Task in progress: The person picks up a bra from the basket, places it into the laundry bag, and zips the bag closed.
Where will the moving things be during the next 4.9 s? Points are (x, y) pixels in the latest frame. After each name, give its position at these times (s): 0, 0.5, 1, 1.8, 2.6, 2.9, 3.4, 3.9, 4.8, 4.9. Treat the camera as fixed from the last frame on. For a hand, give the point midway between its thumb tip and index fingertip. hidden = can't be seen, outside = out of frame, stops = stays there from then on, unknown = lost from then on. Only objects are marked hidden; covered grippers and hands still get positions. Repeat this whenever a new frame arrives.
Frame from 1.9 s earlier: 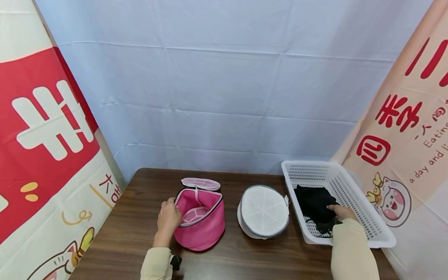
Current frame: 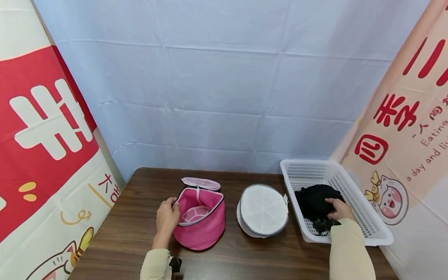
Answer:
black bra: (318, 202) (322, 196) (325, 194) (327, 188) (326, 174) (324, 168) (319, 159) (311, 153) (294, 143) (292, 143)
right hand: (331, 200) (341, 195) (341, 191) (343, 187) (344, 170) (342, 164) (336, 157) (330, 150) (312, 140) (311, 140)

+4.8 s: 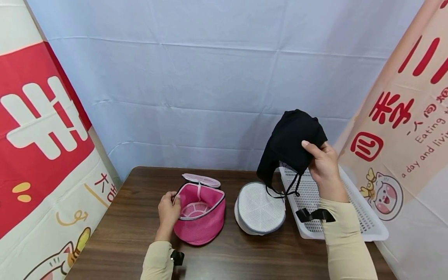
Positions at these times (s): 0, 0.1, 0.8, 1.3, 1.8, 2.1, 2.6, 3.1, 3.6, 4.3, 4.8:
black bra: (292, 141) (290, 141) (269, 142) (254, 144) (244, 148) (237, 149) (223, 152) (212, 156) (198, 159) (192, 161) (196, 166)
right hand: (310, 137) (309, 137) (287, 139) (273, 140) (262, 144) (256, 144) (242, 146) (230, 150) (217, 156) (211, 161) (214, 167)

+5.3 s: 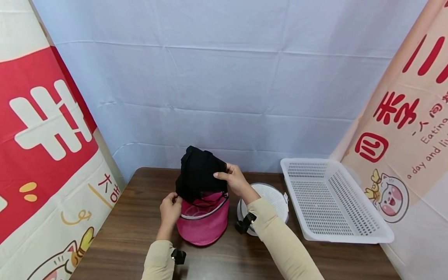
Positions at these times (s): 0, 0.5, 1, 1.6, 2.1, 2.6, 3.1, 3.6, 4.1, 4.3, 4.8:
black bra: (199, 172) (212, 173) (212, 173) (210, 173) (204, 175) (197, 175) (198, 176) (201, 180) (201, 184) (200, 187) (197, 192)
right hand: (221, 173) (236, 173) (238, 173) (233, 172) (224, 174) (220, 176) (220, 177) (221, 180) (220, 183) (219, 186) (216, 190)

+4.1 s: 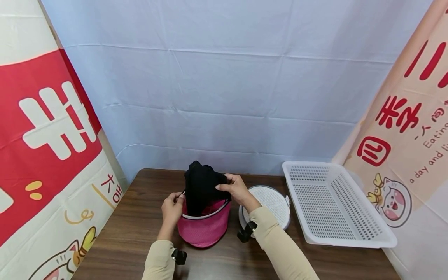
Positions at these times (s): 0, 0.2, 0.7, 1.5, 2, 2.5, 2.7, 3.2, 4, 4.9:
black bra: (204, 186) (202, 189) (200, 193) (197, 195) (196, 197) (196, 198) (195, 198) (195, 202) (196, 206) (196, 209)
right hand: (222, 185) (221, 187) (219, 192) (211, 201) (210, 206) (208, 208) (208, 210) (209, 213) (206, 212) (201, 215)

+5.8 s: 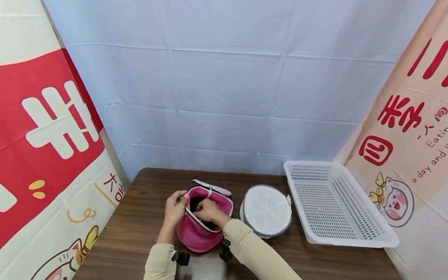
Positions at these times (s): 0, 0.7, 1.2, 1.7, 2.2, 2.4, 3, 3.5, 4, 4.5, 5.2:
right hand: (200, 215) (200, 220) (199, 225) unknown

